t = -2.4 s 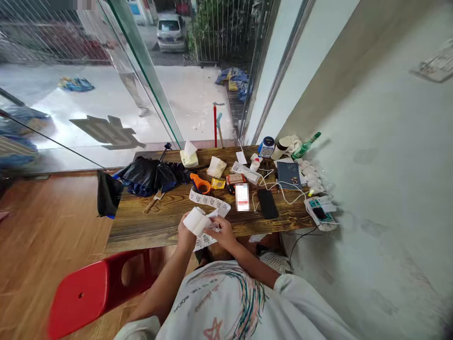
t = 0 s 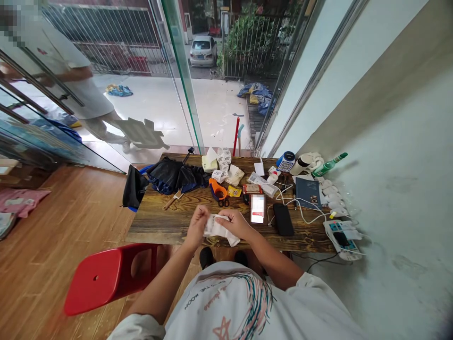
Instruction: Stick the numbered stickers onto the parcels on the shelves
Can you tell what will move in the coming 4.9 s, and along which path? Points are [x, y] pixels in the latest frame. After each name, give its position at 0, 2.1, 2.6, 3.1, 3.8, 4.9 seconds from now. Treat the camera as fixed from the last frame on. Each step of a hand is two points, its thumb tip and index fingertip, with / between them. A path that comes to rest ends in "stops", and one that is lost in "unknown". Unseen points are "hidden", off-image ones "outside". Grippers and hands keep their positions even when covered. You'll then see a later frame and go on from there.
long strip of numbered stickers: [219, 228] [156, 240] [128, 318] outside hidden hidden
right hand: [218, 219]/[220, 223] [229, 271]/[219, 254] unknown

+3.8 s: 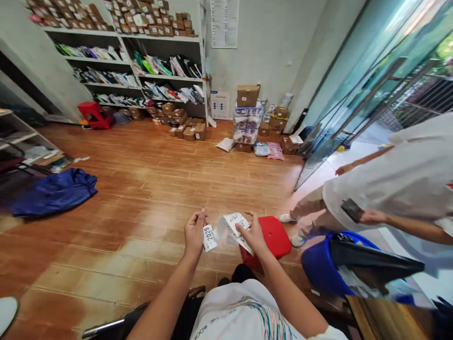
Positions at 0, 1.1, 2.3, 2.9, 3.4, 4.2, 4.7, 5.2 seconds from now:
long strip of numbered stickers: [228, 229] [155, 111] [155, 79] [153, 78] [156, 79] [156, 87] stops
left hand: [204, 211]/[206, 218] [153, 109]/[152, 109] [147, 75]/[148, 76] [150, 74]/[152, 74] [145, 71]/[145, 72] [147, 72]/[149, 75] [154, 85]/[155, 87] [154, 76]/[156, 77]
right hand: [237, 225]/[240, 215] [153, 112]/[155, 111] unknown

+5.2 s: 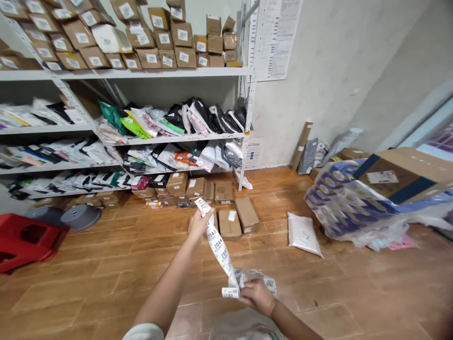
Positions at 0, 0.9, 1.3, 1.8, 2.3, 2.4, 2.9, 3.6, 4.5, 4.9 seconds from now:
long strip of numbered stickers: [223, 255] [267, 175] [247, 175] [248, 156] [262, 131] [263, 128] [270, 122] [255, 121] [218, 95] [215, 93]
sticker numbered 2039: hidden hidden hidden hidden [260, 129] [260, 126] [266, 119] [256, 114] [219, 87] [217, 59]
sticker numbered 2040: hidden hidden [245, 172] [250, 155] [262, 132] [263, 129] [268, 122] hidden [217, 93] [213, 88]
sticker numbered 2041: hidden hidden [247, 177] hidden hidden hidden hidden hidden [216, 97] [212, 92]
left hand: [213, 210]/[210, 203] [267, 175]/[252, 168] [247, 173]/[244, 174] [254, 155]/[253, 158] [264, 133]/[260, 134] [264, 131]/[261, 130] [268, 124]/[267, 123] [257, 117]/[258, 119] [216, 93]/[216, 93] [213, 85]/[210, 85]
right hand: [242, 298]/[241, 299] [268, 174]/[267, 176] [248, 170]/[247, 173] [255, 150]/[254, 154] [264, 126]/[263, 129] [265, 124]/[263, 127] [268, 118]/[266, 117] [258, 114]/[257, 114] [220, 86]/[220, 88] [218, 63]/[218, 64]

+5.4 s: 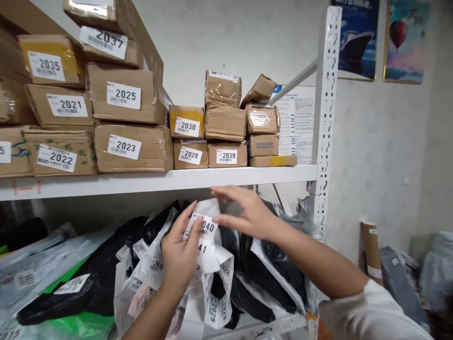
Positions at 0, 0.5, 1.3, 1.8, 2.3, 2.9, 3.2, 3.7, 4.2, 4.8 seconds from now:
long strip of numbered stickers: [211, 260] [219, 274] [226, 242] [222, 235] [220, 237] [214, 228] [209, 224] [212, 213] [205, 206] [232, 224]
sticker numbered 2040: [205, 227] [220, 222] [221, 182] [223, 174] [218, 165] [224, 119] stops
sticker numbered 2041: [202, 249] [220, 245] [224, 201] [224, 192] [222, 183] [216, 167] [213, 163] [214, 138] [215, 91] [217, 91]
sticker numbered 2042: hidden [217, 269] [230, 224] [225, 213] [223, 204] [216, 184] [211, 180] [218, 154] [205, 134] [233, 158]
sticker numbered 2043: hidden [214, 292] [231, 245] [227, 233] [223, 227] [221, 206] [215, 199] [225, 174] [214, 154] [236, 181]
sticker numbered 2044: hidden hidden hidden hidden [226, 246] [223, 228] [217, 221] [229, 194] [218, 172] [240, 202]
left hand: [202, 220]/[194, 204] [221, 224]/[214, 210] [221, 185]/[218, 197] [221, 176]/[221, 182] [221, 167]/[217, 176] [212, 174]/[209, 189] [211, 167]/[211, 164] [216, 150]/[213, 152] [205, 151]/[205, 155] [235, 168]/[233, 162]
right hand: [217, 211]/[211, 188] [223, 223]/[222, 209] [224, 184]/[223, 175] [225, 179]/[224, 168] [221, 160]/[224, 159] [223, 110]/[227, 100] [218, 147]/[216, 142] [214, 128]/[216, 130] [216, 89]/[218, 70] [235, 163]/[236, 156]

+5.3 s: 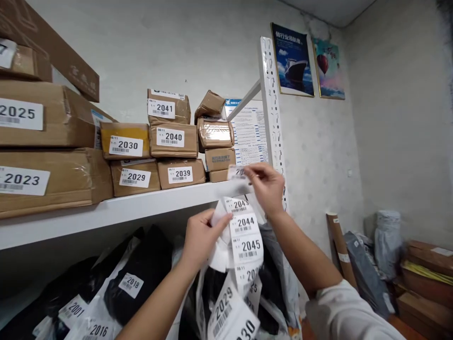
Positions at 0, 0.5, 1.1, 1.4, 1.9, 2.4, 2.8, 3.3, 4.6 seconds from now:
long strip of numbered stickers: [239, 260] [225, 253] [213, 249] [211, 246] [213, 252] [201, 257] [203, 265] [230, 282] [219, 240]
sticker numbered 2043: [237, 205] [232, 223] [229, 216] [229, 214] [227, 212] [222, 216] [220, 228] [234, 237] [220, 163]
sticker numbered 2044: [243, 225] [235, 246] [232, 233] [233, 230] [232, 227] [223, 232] [233, 242] [247, 257] [224, 197]
left hand: [231, 218]/[221, 229] [219, 185]/[214, 174] [219, 184]/[214, 184] [223, 185]/[220, 172] [222, 184]/[220, 172] [219, 186]/[218, 172] [218, 204]/[214, 189] [211, 231]/[208, 225] [215, 208]/[213, 211]
right hand: [243, 173]/[243, 172] [235, 173]/[238, 164] [241, 181]/[242, 167] [240, 180]/[238, 167] [239, 183]/[237, 170] [244, 184]/[246, 171] [242, 184]/[243, 165] [235, 232]/[235, 221] [221, 163]/[221, 160]

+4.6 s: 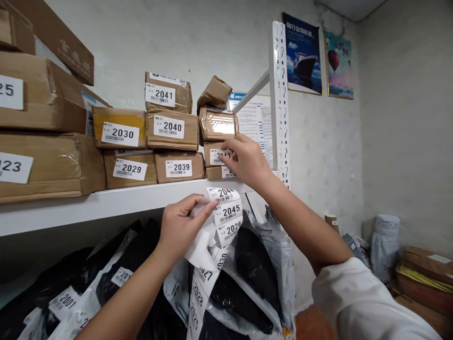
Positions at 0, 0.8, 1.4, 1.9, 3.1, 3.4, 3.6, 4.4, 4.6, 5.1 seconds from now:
long strip of numbered stickers: [216, 241] [215, 235] [217, 219] [212, 223] [210, 220] [215, 227] [226, 226] [220, 200] [220, 203] [216, 192]
sticker numbered 2044: [224, 194] [222, 178] [227, 120] [225, 116] [223, 128] [232, 124] stops
left hand: [214, 205]/[211, 209] [219, 188]/[218, 179] [225, 172]/[208, 187] [219, 181]/[210, 187] [212, 183]/[203, 188] [219, 183]/[213, 180] [226, 180]/[225, 175] [227, 159]/[228, 150] [232, 154]/[226, 151] [220, 140]/[206, 156]
right hand: [222, 156]/[222, 154] [223, 185]/[222, 174] [229, 117]/[230, 120] [230, 113]/[231, 110] [229, 124]/[232, 120] [228, 186]/[225, 175] [237, 178]/[236, 168] [235, 158]/[232, 156] [236, 154]/[236, 151] [228, 132]/[232, 132]

